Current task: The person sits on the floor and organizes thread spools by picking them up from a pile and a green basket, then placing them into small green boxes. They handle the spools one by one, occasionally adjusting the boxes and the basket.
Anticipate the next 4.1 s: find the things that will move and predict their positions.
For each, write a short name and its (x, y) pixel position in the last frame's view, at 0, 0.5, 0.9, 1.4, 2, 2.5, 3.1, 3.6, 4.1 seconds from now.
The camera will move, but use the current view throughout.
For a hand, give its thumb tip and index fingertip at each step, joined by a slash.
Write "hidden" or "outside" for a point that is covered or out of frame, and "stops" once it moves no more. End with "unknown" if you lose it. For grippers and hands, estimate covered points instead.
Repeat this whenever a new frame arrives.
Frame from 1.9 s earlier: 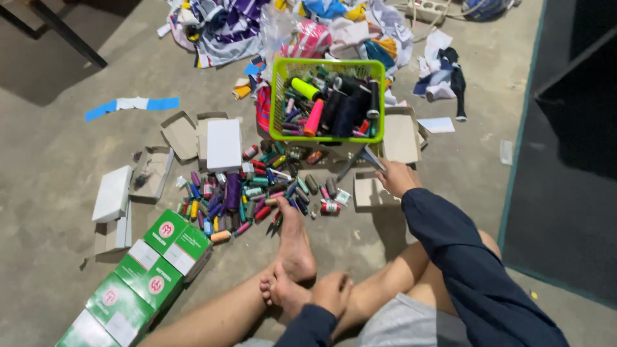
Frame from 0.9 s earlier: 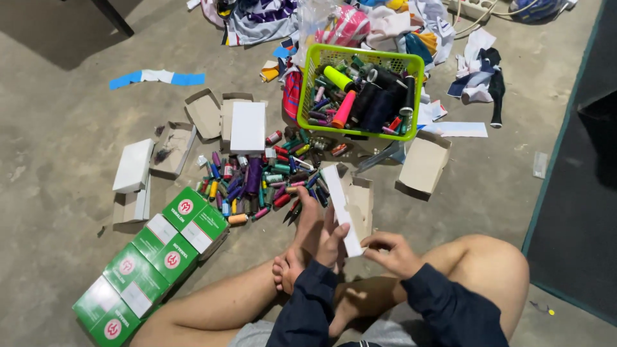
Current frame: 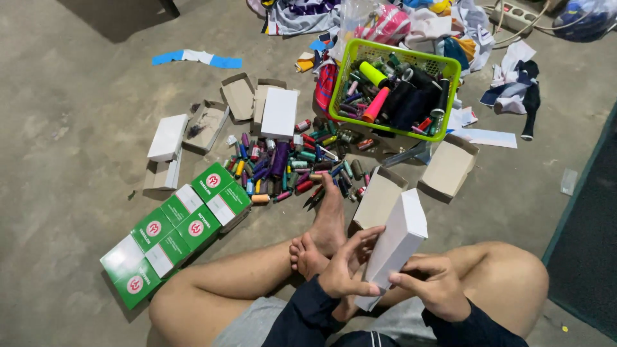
white cardboard box half (inner): (393, 246) (382, 271) (367, 287) (369, 274) (354, 246) (348, 240) (333, 244) (333, 236) (333, 245)
white cardboard box half (outer): (395, 246) (383, 264) (366, 274) (371, 264) (357, 241) (351, 237) (337, 242) (337, 234) (337, 243)
left hand: (379, 291)/(383, 229) (364, 329)/(375, 259) outside/(367, 293) (356, 344)/(360, 271) (349, 287)/(339, 238) (340, 269)/(338, 235) (331, 264)/(337, 247) (328, 260)/(323, 223) (326, 246)/(336, 227)
right hand: (390, 277)/(392, 280) (379, 314)/(375, 308) outside (369, 322)/(370, 328) (358, 280)/(354, 279) (350, 264)/(347, 269) (330, 258)/(328, 261) (333, 257)/(330, 254) (334, 260)/(331, 261)

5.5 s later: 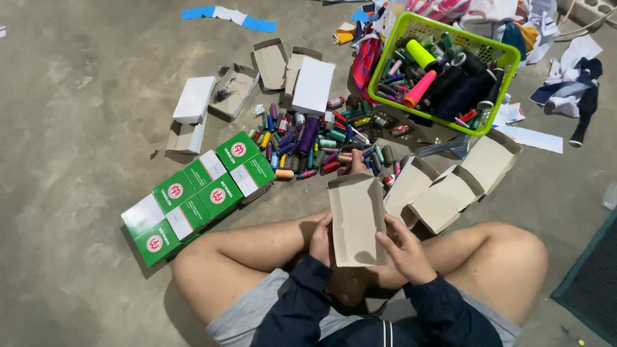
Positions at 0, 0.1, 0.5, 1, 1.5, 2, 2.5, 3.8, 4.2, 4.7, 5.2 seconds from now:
white cardboard box half (inner): (358, 220) (361, 222) (365, 242) (368, 259) (381, 226) (491, 167) stops
white cardboard box lid: (313, 87) (313, 87) (313, 87) (313, 87) (313, 87) (313, 87) (312, 77) (451, 180) stops
open cardboard tray: (298, 67) (298, 67) (298, 67) (298, 67) (298, 67) (298, 67) (298, 67) (298, 67) (298, 67) (305, 63) (335, 191)
left hand: (332, 215)/(345, 209) (331, 219)/(337, 206) (340, 212)/(342, 194) (350, 230)/(351, 207) (328, 226)/(322, 203) (308, 159)/(311, 153) (299, 100)/(296, 98) (326, 178)/(325, 173) (310, 145)/(311, 142) (285, 80)/(284, 78) (300, 198)/(301, 196)
right hand: (381, 229)/(381, 211) (381, 230)/(381, 212) (387, 239)/(379, 217) (390, 252)/(374, 227) (412, 243)/(408, 226) (418, 229)/(415, 216) (413, 225)/(407, 216) (410, 189)/(410, 183) (405, 168)/(405, 164) (409, 175)/(405, 173) (408, 172)/(405, 171)

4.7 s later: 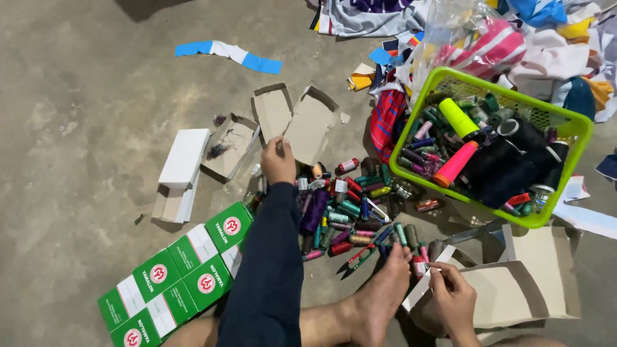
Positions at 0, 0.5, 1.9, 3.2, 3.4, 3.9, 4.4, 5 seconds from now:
white cardboard box lid: (496, 294) (496, 294) (552, 286) (508, 273) stops
open cardboard tray: (310, 126) (343, 291) (338, 294) (324, 294) (329, 292) (343, 297) (341, 300) (336, 304)
left hand: (287, 144)/(286, 141) (302, 294)/(303, 289) (292, 294)/(293, 286) (285, 292)/(287, 274) (293, 288)/(292, 271) (308, 294)/(305, 271) (312, 308)/(303, 278) (305, 315)/(296, 285)
right hand: (435, 271)/(430, 268) (435, 274)/(431, 270) outside outside/(530, 335) outside/(479, 314) (370, 324)/(371, 301) (366, 322)/(365, 306) (369, 258)/(365, 239)

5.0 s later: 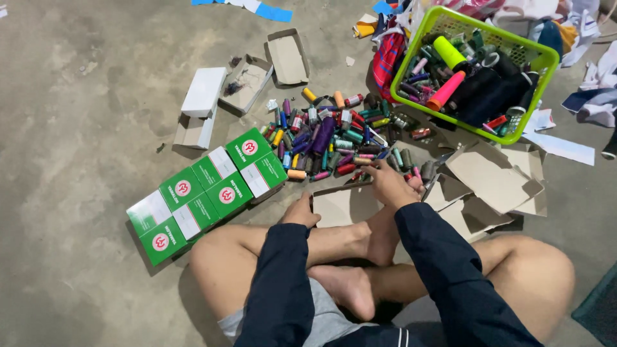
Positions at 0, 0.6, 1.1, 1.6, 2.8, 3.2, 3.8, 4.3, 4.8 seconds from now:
red and green thread snips: (361, 174) (355, 177) (349, 177) (349, 180) (384, 142) stops
dark thread spool: hidden hidden hidden hidden hidden hidden (359, 138) (333, 139) hidden
left hand: (319, 215)/(310, 195) (312, 212)/(308, 192) (315, 206)/(307, 191) (316, 205)/(310, 192) (314, 194)/(308, 193) (336, 166)/(336, 162) (358, 144)/(357, 138) (343, 142)/(339, 135) (372, 145)/(368, 129)
right hand: (375, 169)/(372, 154) (379, 182)/(374, 175) (362, 169)/(364, 167) (356, 180)/(358, 175) (383, 190)/(383, 182) (385, 191)/(381, 188) stops

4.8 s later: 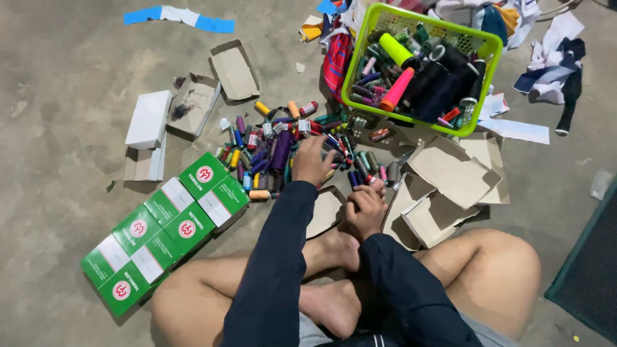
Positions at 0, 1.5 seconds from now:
left hand: (334, 152)/(328, 137) (304, 272)/(285, 252)
right hand: (354, 197)/(350, 199) (346, 214)/(341, 206)

